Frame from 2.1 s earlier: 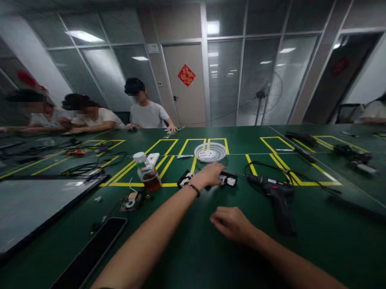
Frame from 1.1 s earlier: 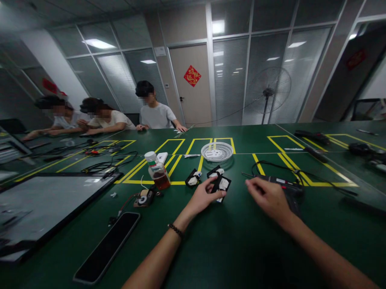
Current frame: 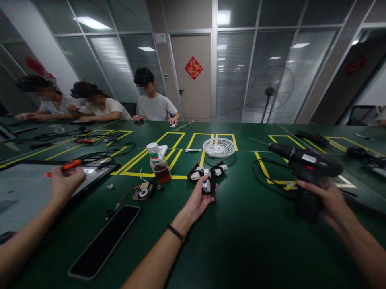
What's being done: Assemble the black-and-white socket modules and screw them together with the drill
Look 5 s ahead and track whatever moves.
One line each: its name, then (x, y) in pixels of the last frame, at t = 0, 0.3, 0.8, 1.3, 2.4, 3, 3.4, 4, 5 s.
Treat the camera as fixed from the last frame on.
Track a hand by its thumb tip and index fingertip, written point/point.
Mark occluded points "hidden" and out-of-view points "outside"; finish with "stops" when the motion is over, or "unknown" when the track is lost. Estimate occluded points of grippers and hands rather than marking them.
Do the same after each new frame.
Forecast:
black-and-white socket module: (209, 184) (207, 182) (205, 178) stops
black cordless drill: (309, 169) (285, 178) (274, 181) (277, 191) (275, 192) (275, 191) (273, 189) (277, 196) (278, 196)
left hand: (208, 177)/(215, 180) (205, 176)/(213, 178) (207, 176)/(208, 174) stops
right hand: (299, 183)/(303, 172) (279, 185)/(270, 180) (269, 192)/(257, 190) (271, 202)/(261, 199) (270, 204)/(260, 203) (270, 201)/(260, 201) (270, 199)/(260, 199) (271, 208)/(262, 206) (269, 204)/(264, 210)

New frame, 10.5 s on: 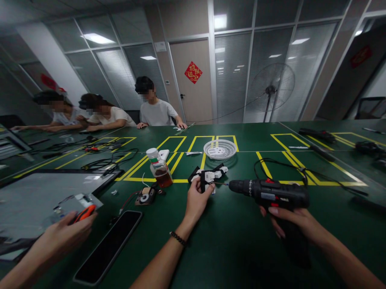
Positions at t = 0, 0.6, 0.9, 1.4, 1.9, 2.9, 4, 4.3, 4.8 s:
right hand: (272, 209)/(265, 212) (271, 209)/(265, 213) (270, 202)/(262, 209) (270, 203)/(259, 204) (266, 213)/(261, 212) (266, 210)/(264, 218) stops

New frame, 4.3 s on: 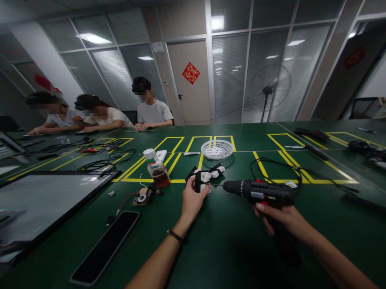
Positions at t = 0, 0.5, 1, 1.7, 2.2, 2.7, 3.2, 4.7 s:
black-and-white socket module: (203, 181) (203, 181) (204, 182) (204, 182) (208, 185) (209, 186) (211, 193) (212, 184)
black cordless drill: (268, 197) (269, 197) (268, 197) (269, 197) (271, 195) (285, 189) (275, 187) (276, 189)
left hand: (209, 184)/(202, 176) (209, 185)/(202, 176) (209, 184)/(202, 177) (209, 185)/(202, 177) (216, 191)/(207, 180) (210, 198)/(209, 177) (212, 207)/(210, 181) (214, 196)/(209, 176)
right hand: (259, 206)/(258, 215) (260, 205)/(258, 215) (260, 205)/(258, 215) (260, 206)/(259, 215) (263, 205)/(259, 210) (283, 195)/(281, 205) (275, 187)/(280, 198) (230, 190)/(227, 201)

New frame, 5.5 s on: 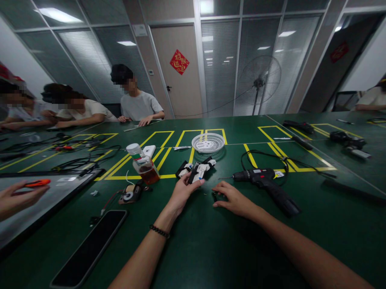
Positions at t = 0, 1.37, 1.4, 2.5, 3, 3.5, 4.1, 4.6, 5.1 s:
black-and-white socket module: (198, 174) (213, 184) (213, 184) (212, 184) (213, 186) (210, 188) (212, 186) (211, 184) (189, 173)
left hand: (203, 180)/(198, 173) (214, 189)/(216, 184) (214, 190)/(217, 185) (217, 191)/(216, 185) (210, 182)/(215, 184) (208, 181)/(214, 185) (213, 184)/(215, 183) (211, 183)/(214, 182) (189, 171)/(194, 171)
right hand: (215, 206)/(211, 190) (224, 183)/(218, 178) (224, 183)/(218, 178) (224, 190)/(214, 182) (224, 192)/(213, 184) (217, 187)/(210, 183) (219, 187)/(214, 183) (218, 187)/(212, 184) (213, 186)/(210, 184)

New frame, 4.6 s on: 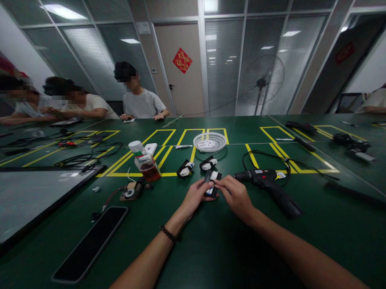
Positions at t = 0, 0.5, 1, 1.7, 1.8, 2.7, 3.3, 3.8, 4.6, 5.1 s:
black-and-white socket module: (212, 184) (190, 171) (197, 174) (214, 186) (214, 186) (215, 185) (214, 185) (217, 186) (218, 185) (217, 188)
left hand: (213, 183)/(215, 181) (190, 170)/(195, 170) (197, 174)/(200, 174) (215, 186)/(215, 183) (216, 186)/(215, 183) (218, 188)/(216, 182) (216, 184)/(216, 182) (218, 186)/(217, 182) (223, 195)/(220, 182) (217, 185)/(218, 184)
right hand: (220, 187)/(213, 183) (214, 186)/(211, 184) (208, 193)/(206, 194) (225, 184)/(223, 183) (224, 185)/(222, 185) (223, 189)/(224, 186) (225, 182)/(223, 185) (221, 186)/(218, 180) (226, 185)/(222, 178) (222, 188)/(218, 181)

